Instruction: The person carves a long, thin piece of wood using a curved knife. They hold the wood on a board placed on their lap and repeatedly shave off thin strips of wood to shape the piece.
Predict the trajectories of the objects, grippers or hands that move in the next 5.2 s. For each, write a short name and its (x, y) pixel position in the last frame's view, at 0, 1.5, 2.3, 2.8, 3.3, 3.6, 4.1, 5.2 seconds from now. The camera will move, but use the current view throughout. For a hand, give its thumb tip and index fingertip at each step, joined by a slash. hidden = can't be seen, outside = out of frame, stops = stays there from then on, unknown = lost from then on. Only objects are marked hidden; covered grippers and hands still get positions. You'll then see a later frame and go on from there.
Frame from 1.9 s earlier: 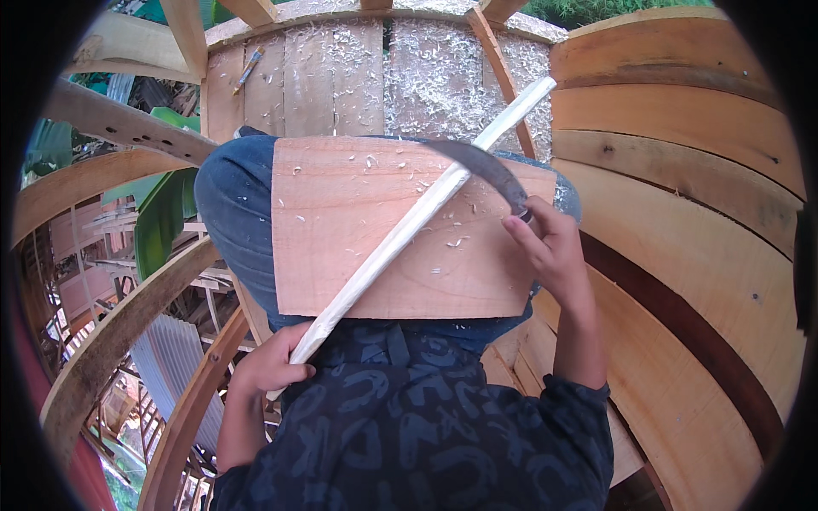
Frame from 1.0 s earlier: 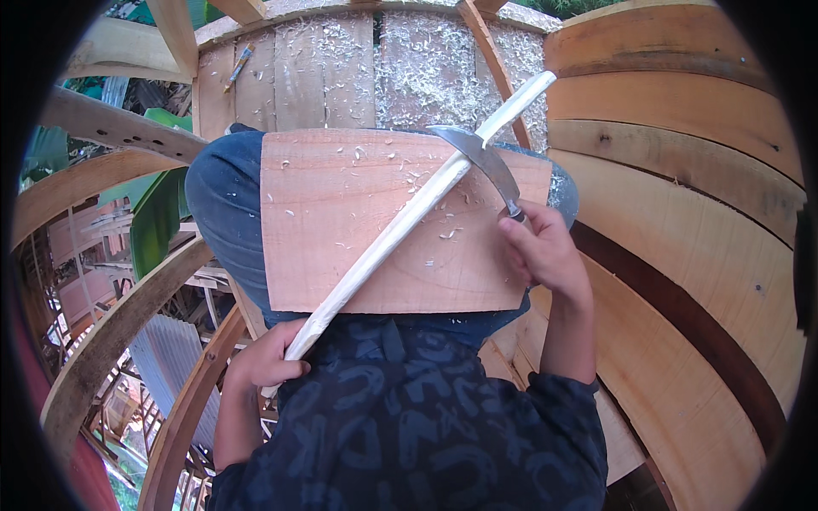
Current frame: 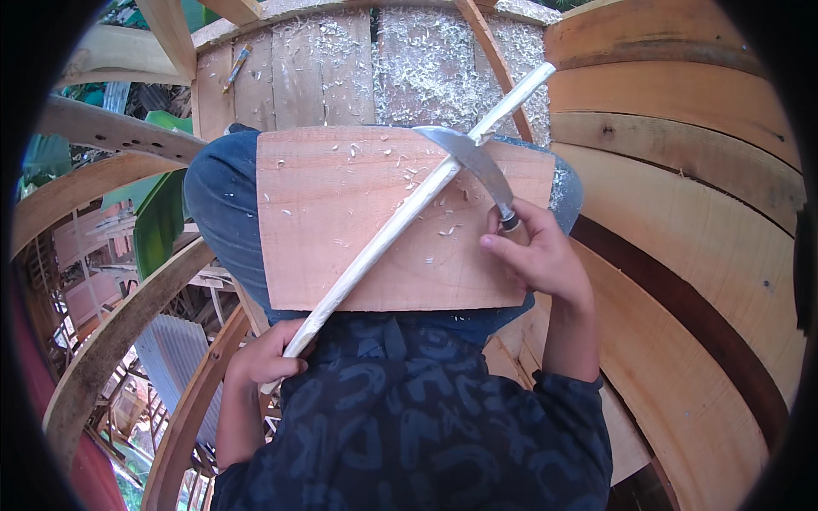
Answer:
long pale wooden slat: (404, 215) (418, 218) (414, 216) (410, 195) (402, 191) (400, 184) (403, 188) (413, 189)
curved knife with wooden handle: (487, 171) (485, 202) (450, 211) (496, 160) (488, 160) (490, 154) (485, 161) (495, 151)
left hand: (305, 370)/(307, 347) (308, 369)/(313, 346) (305, 367)/(305, 343) (306, 358)/(305, 337) (297, 356)/(295, 335) (294, 353)/(291, 334) (294, 354)/(294, 334) (303, 348)/(299, 330)
right hand: (476, 250)/(483, 240) (498, 254)/(504, 241) (482, 247)/(493, 238) (503, 215)/(509, 198) (484, 224)/(488, 207) (505, 207)/(512, 188) (490, 231)/(484, 204) (519, 197)/(522, 174)

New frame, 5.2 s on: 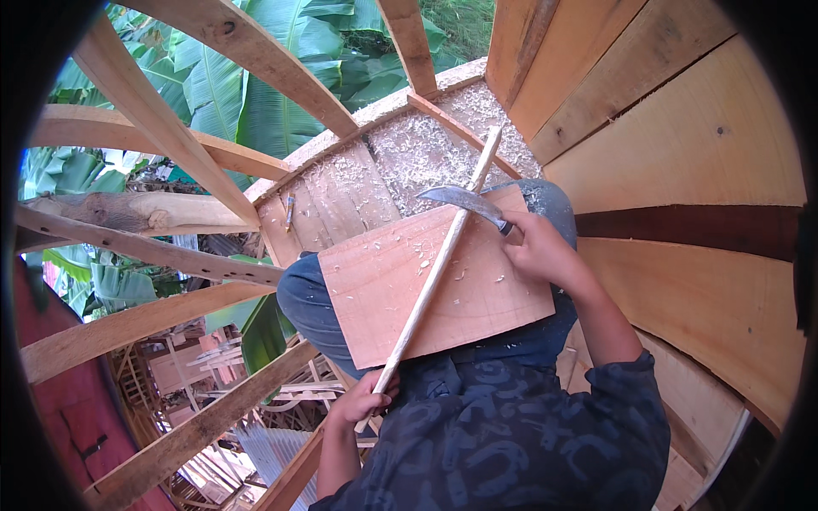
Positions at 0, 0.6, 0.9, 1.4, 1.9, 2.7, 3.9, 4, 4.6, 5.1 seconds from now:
long pale wooden slat: (441, 259) (444, 261) (442, 264) (447, 269) (448, 266) (448, 268) (456, 283) (464, 280) stops
curved knife with wooden handle: (477, 204) (461, 244) (483, 211) (487, 212) (494, 205) (492, 202) (504, 201) (509, 201) stops
left hand: (390, 401)/(386, 390) (388, 406)/(387, 392) (387, 406)/(387, 393) (389, 407)/(388, 395) (389, 408)/(388, 395) (390, 404)/(386, 391) (396, 415)/(394, 402) stops
right hand: (511, 228)/(507, 210) (498, 274)/(488, 252) (502, 259)/(494, 241) (518, 245)/(517, 230) (514, 257)/(508, 244) (512, 260)/(507, 244) (524, 258)/(524, 246) (523, 264)/(524, 251) (541, 252)/(543, 245) (530, 259)/(527, 248)

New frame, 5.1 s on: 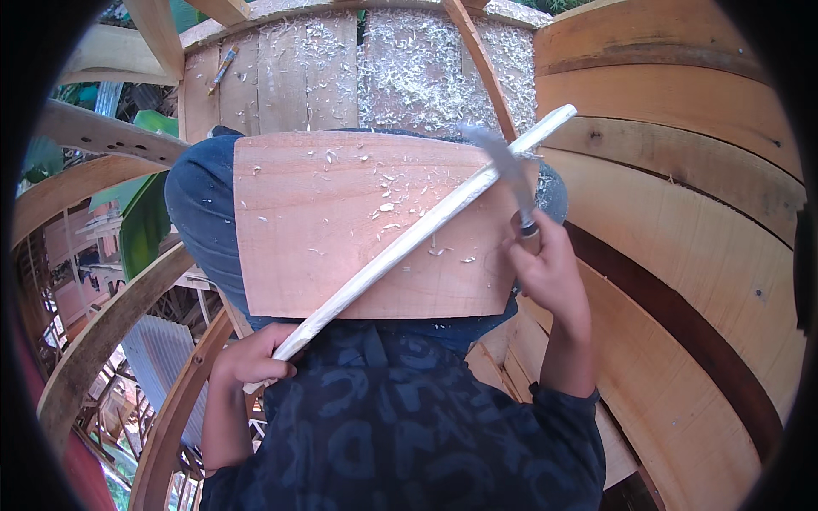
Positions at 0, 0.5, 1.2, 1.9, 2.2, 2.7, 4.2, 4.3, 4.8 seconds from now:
long pale wooden slat: (412, 236) (411, 231) (411, 235) (415, 242) (402, 244) (396, 184) (405, 200) (402, 203) (398, 206)
curved knife with wooden handle: (515, 178) (577, 152) (482, 187) (518, 175) (529, 204) (430, 218) (500, 155) (446, 216) (540, 133)
left hand: (292, 379)/(292, 359) (289, 378)/(293, 357) (289, 374)/(293, 357) (294, 375)/(303, 337) (285, 374)/(273, 340) (318, 321)/(288, 279) (337, 339)/(305, 312) (338, 340)/(305, 314) (334, 347)/(302, 323)
right hand: (505, 247)/(506, 233) (557, 208)/(557, 201) (513, 227)/(513, 209) (507, 243)/(512, 223) (504, 264)/(511, 258) (453, 256)/(466, 243) (504, 179)/(537, 210) (463, 222)/(507, 237) (529, 156)/(556, 193)

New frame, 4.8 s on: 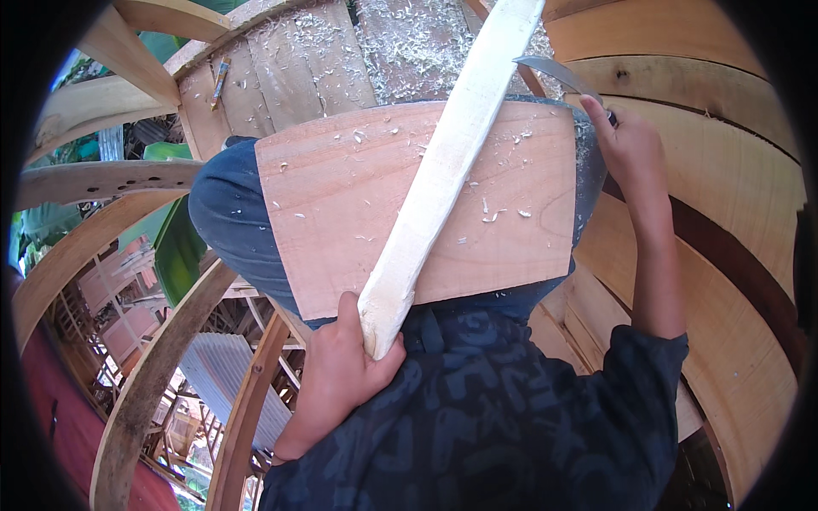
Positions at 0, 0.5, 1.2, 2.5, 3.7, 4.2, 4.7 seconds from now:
long pale wooden slat: (441, 176) (435, 175) (424, 164) (410, 155) (491, 123) (457, 126) (445, 156)
curved knife with wooden handle: (571, 82) (529, 102) (473, 153) (532, 46) (559, 117) (505, 133) (481, 115)
left hand: (397, 333)/(361, 313) (390, 332)/(360, 303) (380, 331)/(363, 286) (356, 343)/(356, 315) (373, 291)/(337, 281) (418, 286)/(424, 252) (418, 272)/(420, 236)
right hand: (566, 107)/(598, 142) (540, 126)/(579, 154) (508, 142)/(550, 150) (534, 75)/(566, 107) (524, 167)/(521, 111) (522, 164)/(537, 173) (496, 133)/(547, 146)

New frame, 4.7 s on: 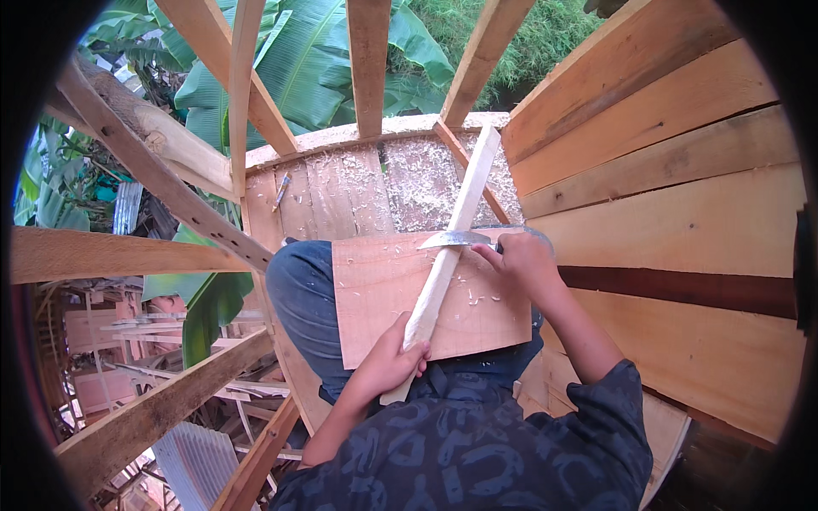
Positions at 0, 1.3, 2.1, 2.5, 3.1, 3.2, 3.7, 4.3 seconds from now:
long pale wooden slat: (444, 266) (442, 255) (424, 247) (422, 248) (432, 253) (429, 259) (420, 257) (433, 253)
curved knife with wooden handle: (465, 239) (482, 170) (452, 154) (451, 156) (497, 156) (502, 160) (443, 229) (496, 147)
left hand: (427, 343)/(427, 321) (424, 348)/(421, 322) (416, 341)/(413, 314) (414, 342)/(412, 317) (409, 351)/(409, 328) (404, 355)/(406, 336) (399, 356)/(393, 338) (404, 359)/(396, 337)
right hand: (474, 249)/(508, 255) (485, 178)/(516, 197) (457, 162)/(486, 182) (457, 161)/(487, 178) (505, 167)/(518, 193) (514, 173)/(527, 198) (456, 234)/(487, 242) (503, 163)/(525, 194)

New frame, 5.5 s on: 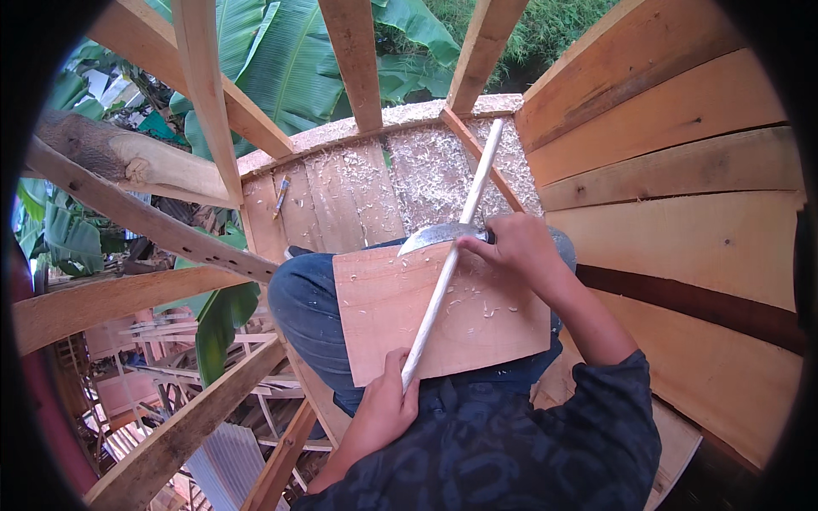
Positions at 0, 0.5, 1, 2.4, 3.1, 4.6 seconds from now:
long pale wooden slat: (447, 268) (448, 266) (440, 261) (434, 270) (438, 279) (428, 289)
curved knife with wooden handle: (450, 233) (532, 154) (481, 194) (471, 237) (481, 247) (450, 257)
left hand: (416, 380)/(407, 353) (413, 384)/(404, 357) (410, 377)/(402, 352) (399, 378)/(379, 350) (403, 395)/(382, 370) (405, 397)/(395, 389)
right hand: (461, 237)/(502, 236) (534, 172)/(562, 199) (487, 205)/(521, 215) (484, 246)/(515, 253) (492, 253)/(527, 257) (463, 259)/(504, 254)

